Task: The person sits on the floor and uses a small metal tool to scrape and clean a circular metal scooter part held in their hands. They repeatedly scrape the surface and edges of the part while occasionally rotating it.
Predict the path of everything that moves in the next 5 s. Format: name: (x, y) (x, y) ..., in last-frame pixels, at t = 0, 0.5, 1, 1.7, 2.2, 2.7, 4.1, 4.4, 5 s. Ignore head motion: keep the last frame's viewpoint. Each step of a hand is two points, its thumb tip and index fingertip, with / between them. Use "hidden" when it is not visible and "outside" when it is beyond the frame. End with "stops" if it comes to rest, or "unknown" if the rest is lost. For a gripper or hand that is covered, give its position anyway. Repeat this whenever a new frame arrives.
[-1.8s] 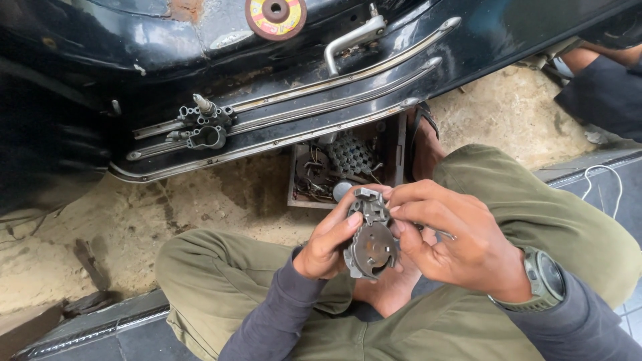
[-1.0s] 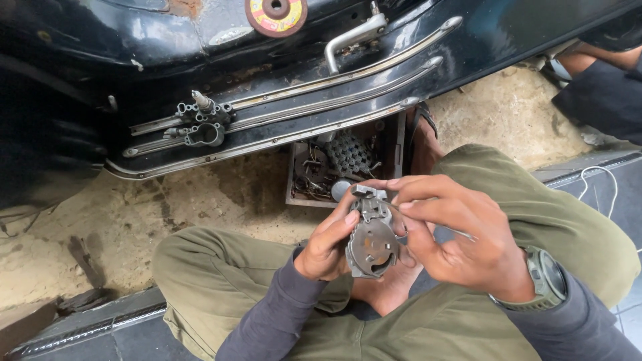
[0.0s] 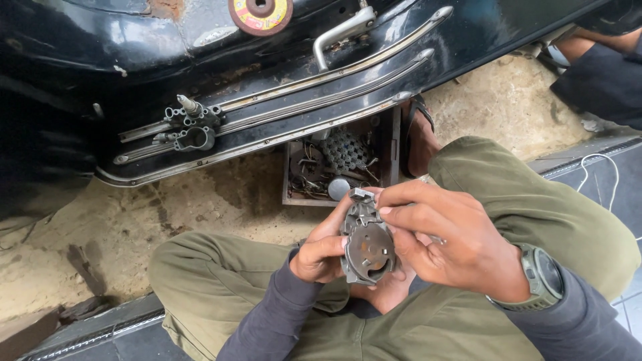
round grey metal scooter part: (367, 240) (364, 238) (369, 242) (359, 235) (352, 235) (345, 234) (345, 236) (346, 236) (353, 242)
thin metal scraping tool: (415, 228) (419, 214) (413, 218) (412, 217) (406, 219) (406, 223) (408, 217) (409, 222) (412, 223)
left hand: (350, 241)/(381, 192) (339, 218)/(385, 194) (351, 211)/(382, 198) (348, 202)/(387, 203) (343, 202)/(381, 201) (338, 207)/(376, 197) (334, 206)/(356, 190) (338, 208)/(355, 192) (346, 214)/(356, 196)
right hand: (392, 223)/(388, 217) (401, 213)/(399, 204) (394, 216)/(393, 209) (391, 216)/(391, 209) (385, 219)/(386, 210) (385, 220)/(378, 211) (388, 212)/(379, 205) (389, 218)/(381, 213) (394, 220)/(383, 214)

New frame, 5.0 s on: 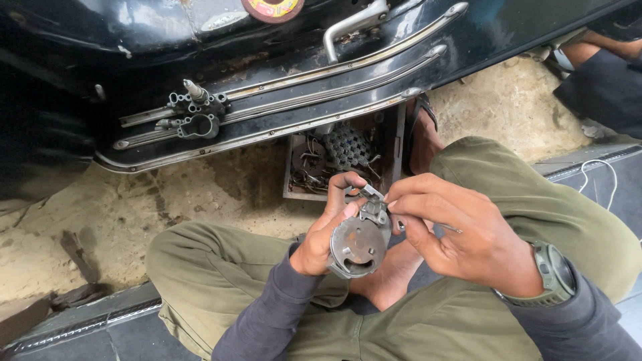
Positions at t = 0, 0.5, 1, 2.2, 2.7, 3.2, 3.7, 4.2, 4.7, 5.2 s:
round grey metal scooter part: (360, 237) (359, 233) (354, 230) (344, 234) (339, 237) stops

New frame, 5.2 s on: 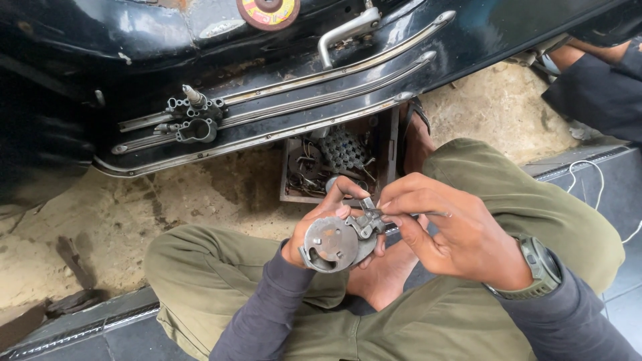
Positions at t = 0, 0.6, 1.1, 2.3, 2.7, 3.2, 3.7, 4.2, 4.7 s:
thin metal scraping tool: (414, 214) (415, 216) (410, 214) (418, 217) (418, 220) (416, 223) (417, 225) (420, 230) (416, 234)
right hand: (399, 219)/(389, 208) (399, 222)/(389, 211) (394, 219)/(384, 206) (389, 219)/(388, 216) (391, 219)/(388, 215) (390, 220)/(383, 216) (392, 216)/(389, 215) (391, 223)/(390, 218) (389, 227)/(385, 219)

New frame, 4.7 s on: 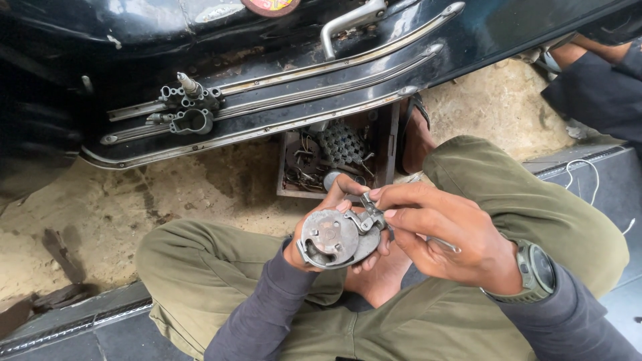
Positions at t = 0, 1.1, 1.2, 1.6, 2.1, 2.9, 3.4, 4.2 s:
round grey metal scooter part: (339, 234) (341, 242) (343, 245) (343, 252) (341, 200) (373, 228) (370, 233) (318, 205)
thin metal scraping tool: (423, 236) (423, 230) (423, 230) (450, 233) (420, 227) hidden hidden (523, 233)
left hand: (345, 202)/(363, 194) (347, 209)/(358, 200) (349, 211)/(360, 203) (347, 217)/(365, 206) (327, 180)/(342, 155) (359, 206)/(385, 209) (353, 216)/(389, 205) (289, 178)/(326, 184)
right hand: (395, 228)/(392, 220) (396, 224)/(393, 223) (394, 230)/(394, 227) (408, 236)/(410, 225) (407, 229)/(401, 221) (461, 270)/(450, 260) (469, 247)/(462, 241) (536, 350)/(505, 281)

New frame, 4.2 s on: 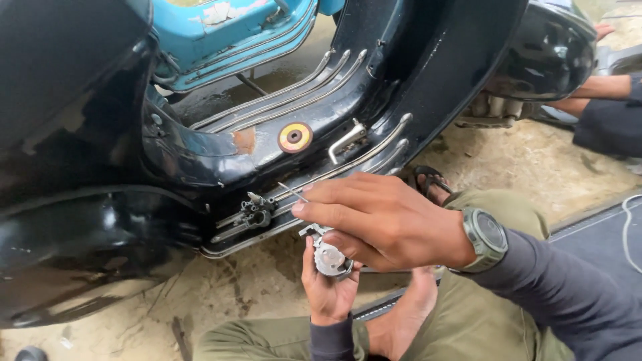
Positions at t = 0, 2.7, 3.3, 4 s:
round grey metal scooter part: (330, 254) hidden (338, 261) (352, 260)
thin metal scraping tool: (296, 195) hidden (339, 223) (383, 215)
right hand: (332, 240)/(300, 210) (377, 295)/(351, 264) (368, 289)/(343, 236) (384, 278)/(376, 201)

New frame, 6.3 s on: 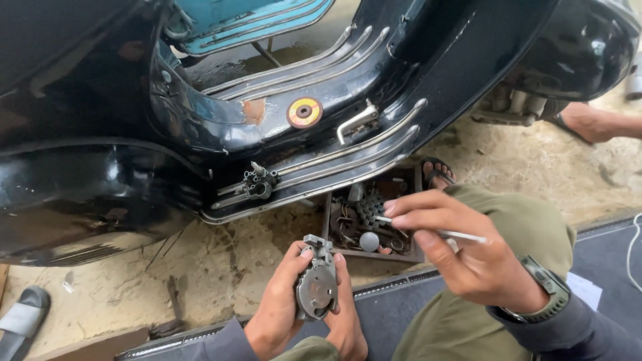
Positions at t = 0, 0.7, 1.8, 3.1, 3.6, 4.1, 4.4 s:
round grey metal scooter part: (317, 281) (334, 292) (342, 272) (345, 281) (343, 284) (346, 289) (347, 291)
thin metal scraping tool: (432, 230) (435, 214) (463, 246) (420, 240) (404, 256) stops
left hand: (310, 252)/(316, 266) (333, 260)/(339, 264) (337, 242)/(356, 258) (340, 249)/(356, 261) (338, 251)/(356, 257) (345, 257)/(353, 267) (346, 257)/(357, 266)
right hand: (419, 238)/(393, 229) (429, 218)/(406, 213) (468, 260)/(437, 246) (395, 249)/(391, 240) (381, 259)/(375, 253) stops

